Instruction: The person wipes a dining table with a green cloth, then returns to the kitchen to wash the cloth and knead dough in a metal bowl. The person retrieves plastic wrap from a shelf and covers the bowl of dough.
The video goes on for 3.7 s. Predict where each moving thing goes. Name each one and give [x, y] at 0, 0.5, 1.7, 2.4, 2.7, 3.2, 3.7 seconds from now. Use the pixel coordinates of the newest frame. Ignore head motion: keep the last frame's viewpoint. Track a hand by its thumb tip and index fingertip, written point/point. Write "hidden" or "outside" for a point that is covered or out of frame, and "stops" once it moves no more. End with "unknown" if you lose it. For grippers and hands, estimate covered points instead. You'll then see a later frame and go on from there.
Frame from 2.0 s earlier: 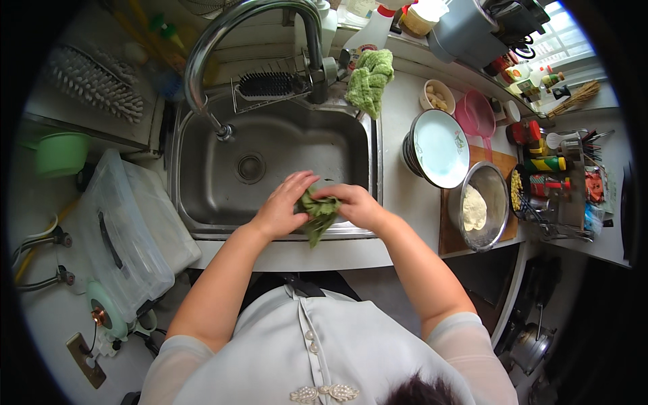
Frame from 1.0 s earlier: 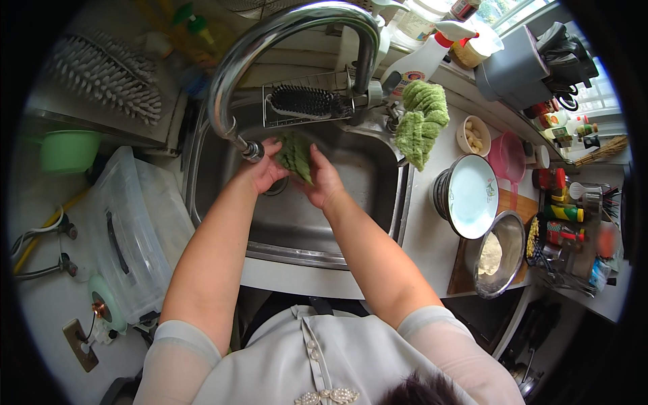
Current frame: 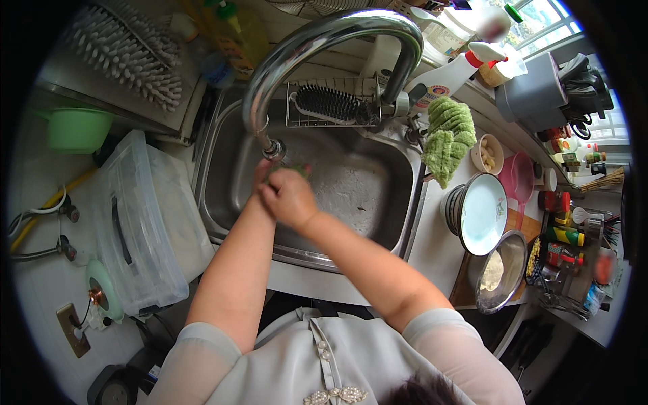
green dishcloth: [297, 170] hidden hidden [301, 186] [302, 192] [311, 192] [326, 193]
left hand: [269, 156]/[288, 153] [262, 157]/[276, 153] [286, 145]/[288, 144] [306, 170]/[306, 163] [308, 167]/[309, 176] [311, 178]/[310, 195] [303, 215]/[301, 207]
right hand: [264, 187]/[274, 187] [265, 164]/[266, 157] [377, 135]/[393, 118] [363, 172]/[361, 156] [326, 243]/[319, 236] [342, 228]/[336, 218] [362, 220]/[349, 205]

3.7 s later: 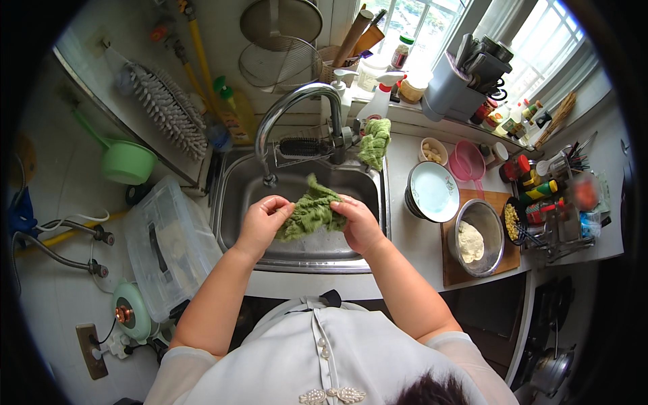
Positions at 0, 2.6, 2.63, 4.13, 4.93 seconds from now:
green dishcloth: [312, 212] [295, 112] stops
gray chenille hand towel: [167, 109] [165, 109] [164, 110] [177, 145] [149, 164]
left hand: [294, 210]/[293, 208] [184, 138]/[181, 139] [183, 138]/[182, 140] [152, 144]/[178, 115] [187, 219]/[193, 193]
right hand: [332, 204]/[322, 199] [308, 252]/[299, 246] [301, 251]/[291, 246] [216, 145]/[198, 139] [167, 216]/[179, 156]

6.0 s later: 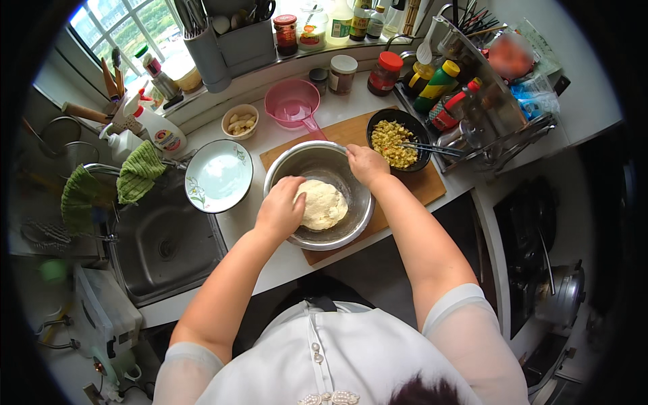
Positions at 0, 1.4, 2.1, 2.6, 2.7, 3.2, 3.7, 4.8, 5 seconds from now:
lump of dough: [320, 205] [305, 210] [312, 204] [310, 216] [308, 219] [325, 217] [316, 213] [318, 222] [322, 219]
left hand: [306, 198]/[305, 183] [341, 210]/[331, 210] [346, 196]/[335, 196] [305, 179]/[290, 191] [305, 188]/[292, 202] [337, 205]/[321, 201] [330, 178]/[327, 186] [343, 217]/[341, 211] [346, 199]/[339, 197]
right hand: [350, 152]/[351, 149] [339, 160]/[342, 158] [341, 165]/[342, 156] [338, 163]/[338, 160] [339, 164]/[339, 161] [344, 170]/[342, 164] stops

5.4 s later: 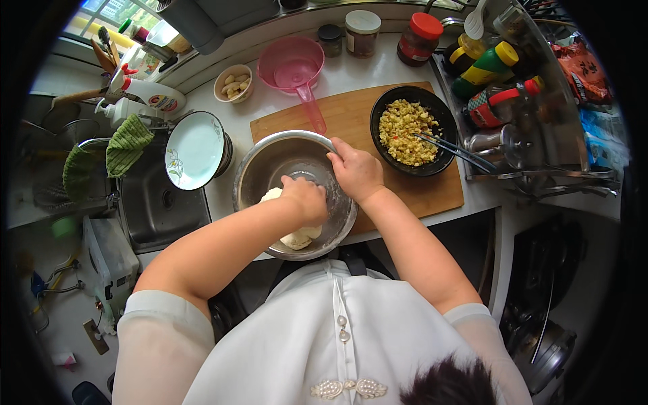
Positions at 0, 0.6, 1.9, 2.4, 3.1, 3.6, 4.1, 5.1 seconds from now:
metal mixing bowl: [295, 195] [295, 198] [299, 198] [299, 193] [311, 198] [307, 202] [307, 197] [305, 187]
lump of dough: [293, 220] [290, 211] [314, 199] [312, 181] [336, 202] [323, 188] [319, 201] [299, 208]
left hand: [326, 204]/[315, 202] [315, 214]/[312, 210] [343, 178]/[336, 182] [321, 186]/[299, 158] [341, 218]/[351, 193] [329, 171]/[318, 168] [333, 203]/[334, 194] [302, 214]/[299, 198]
right hand: [332, 155]/[333, 145] [331, 161]/[332, 149] [337, 162]/[339, 147] [346, 154]/[345, 145] [349, 147]/[345, 143] [345, 151]/[342, 146] [348, 148]/[345, 143] [354, 148]/[349, 143]

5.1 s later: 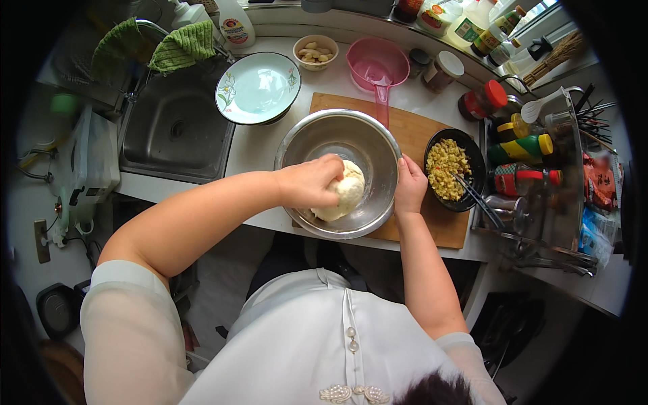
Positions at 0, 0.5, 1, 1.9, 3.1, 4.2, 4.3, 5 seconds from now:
metal mixing bowl: [338, 174] [329, 175] [332, 177] [327, 181] [329, 183] [338, 184] stops
lump of dough: [339, 189] [323, 212] [328, 187] [315, 195] [314, 196] hidden hidden [338, 188]
left hand: [342, 195]/[341, 180] [351, 196]/[349, 172] [356, 180]/[351, 173] [333, 212]/[343, 204] [344, 229]/[353, 224] [337, 209]/[352, 195] [331, 212]/[348, 202] [370, 190]/[366, 184]
right hand: [400, 159]/[396, 153] [388, 156]/[386, 151] [383, 160]/[382, 155] [378, 155]/[376, 154] [375, 154]/[373, 156] [383, 154]/[384, 160] stops

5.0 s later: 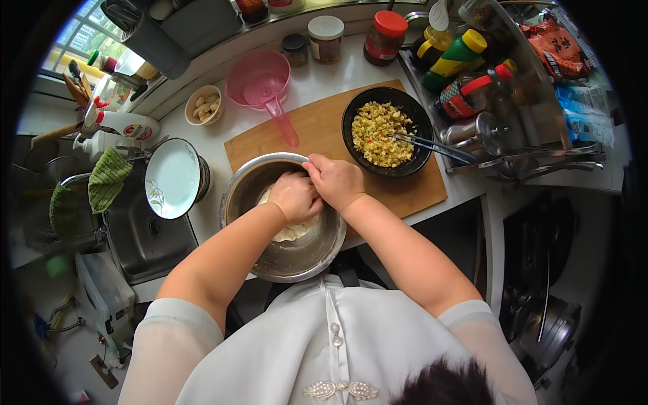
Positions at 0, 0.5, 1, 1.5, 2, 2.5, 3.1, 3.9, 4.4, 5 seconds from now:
metal mixing bowl: [283, 217] [283, 216] [283, 219] [290, 214] [280, 225] [286, 225] [241, 302] outside outside outside
lump of dough: [289, 215] [255, 222] [279, 223] [285, 225] [275, 252] [286, 233] [240, 302] outside outside outside
left hand: [318, 200]/[313, 195] [289, 246]/[284, 238] [310, 224]/[303, 221] [313, 206]/[308, 206] [280, 250]/[276, 242] [312, 221]/[299, 225] [250, 305]/[223, 311] outside outside outside
right hand: [307, 164]/[314, 168] [305, 164]/[314, 169] [307, 169]/[316, 174] [321, 176]/[329, 175] [312, 185]/[319, 185] [316, 184]/[327, 186] [266, 290]/[265, 284] outside outside outside

